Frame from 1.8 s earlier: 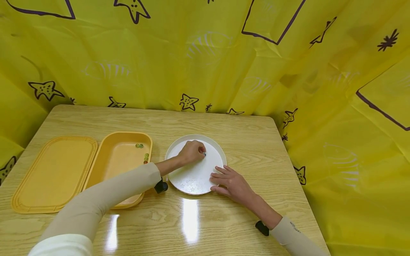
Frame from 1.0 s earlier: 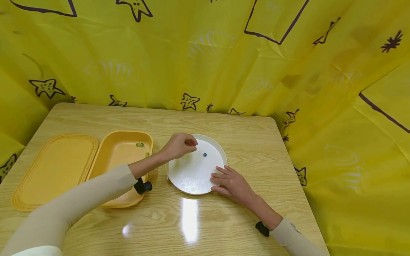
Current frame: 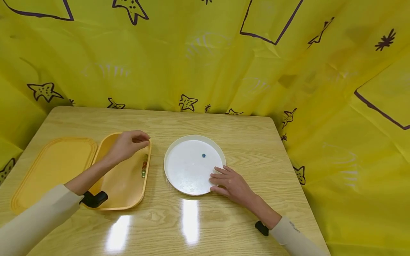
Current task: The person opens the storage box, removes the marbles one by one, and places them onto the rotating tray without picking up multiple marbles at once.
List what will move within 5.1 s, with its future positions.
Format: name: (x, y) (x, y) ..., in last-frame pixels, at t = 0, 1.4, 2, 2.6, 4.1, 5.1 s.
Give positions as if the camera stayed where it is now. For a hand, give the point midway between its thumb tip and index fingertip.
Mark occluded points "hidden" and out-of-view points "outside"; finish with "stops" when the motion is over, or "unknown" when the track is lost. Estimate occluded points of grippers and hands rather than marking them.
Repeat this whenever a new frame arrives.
light green glass marble: (137, 146) (137, 146) (137, 146) (138, 146) (146, 137) (184, 144)
left hand: (152, 142) (138, 146) (139, 146) (139, 146) (149, 138) (187, 146)

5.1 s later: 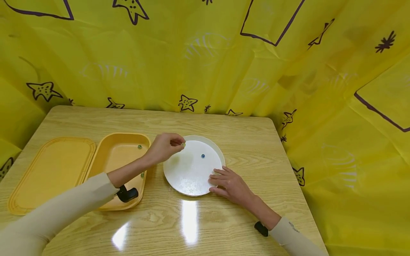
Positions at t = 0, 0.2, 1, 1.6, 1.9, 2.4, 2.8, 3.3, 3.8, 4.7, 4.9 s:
light green glass marble: (183, 144) (189, 146) (198, 149) (199, 150) (198, 152) (199, 153) stops
left hand: (186, 146) (192, 148) (202, 150) (201, 151) (200, 153) (200, 154) (201, 155) (201, 155) (199, 151) (164, 143) (156, 144)

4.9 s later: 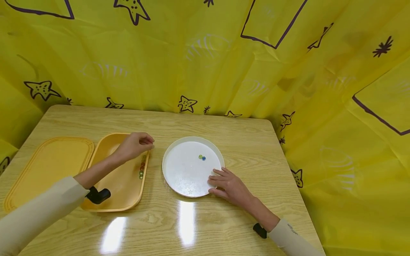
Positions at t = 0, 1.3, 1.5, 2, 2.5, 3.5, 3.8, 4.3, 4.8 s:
green glass marble: (139, 147) (139, 147) (139, 147) (140, 147) (142, 148) (157, 143) (166, 144) (181, 149) (190, 151)
left hand: (156, 144) (141, 147) (142, 147) (142, 148) (145, 149) (159, 145) (168, 146) (184, 151) (193, 153)

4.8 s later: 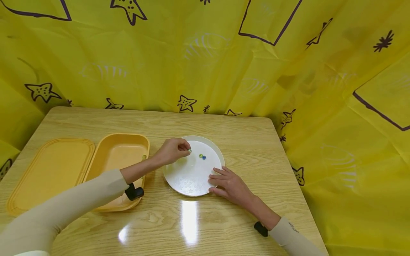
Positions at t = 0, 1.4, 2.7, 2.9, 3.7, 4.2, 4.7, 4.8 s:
green glass marble: (190, 151) (197, 158) stops
left hand: (193, 152) (198, 160) (195, 155) (192, 153) (162, 149) (146, 150) (144, 152) (145, 153)

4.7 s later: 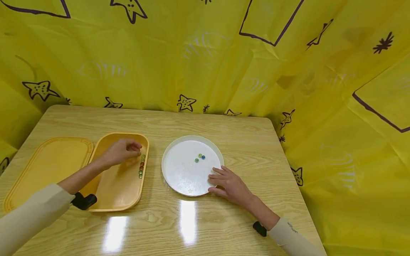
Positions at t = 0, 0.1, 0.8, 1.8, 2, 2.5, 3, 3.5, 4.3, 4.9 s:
yellow-green glass marble: (143, 156) (143, 156) (143, 156) (144, 156) (144, 156) (144, 155) (140, 146) (149, 140) (179, 149) (189, 153)
left hand: (143, 152) (144, 152) (146, 156) (146, 157) (147, 157) (146, 156) (143, 147) (151, 142) (182, 151) (190, 155)

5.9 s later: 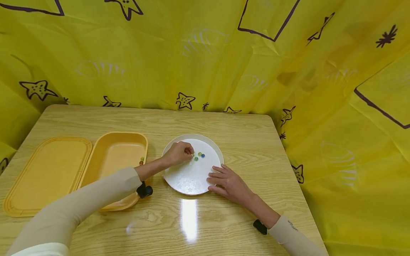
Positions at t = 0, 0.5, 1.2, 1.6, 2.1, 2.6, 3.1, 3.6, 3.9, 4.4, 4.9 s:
left hand: (195, 156) (195, 156) (195, 155) (191, 151) (176, 144) (149, 147) (144, 154) (145, 158) stops

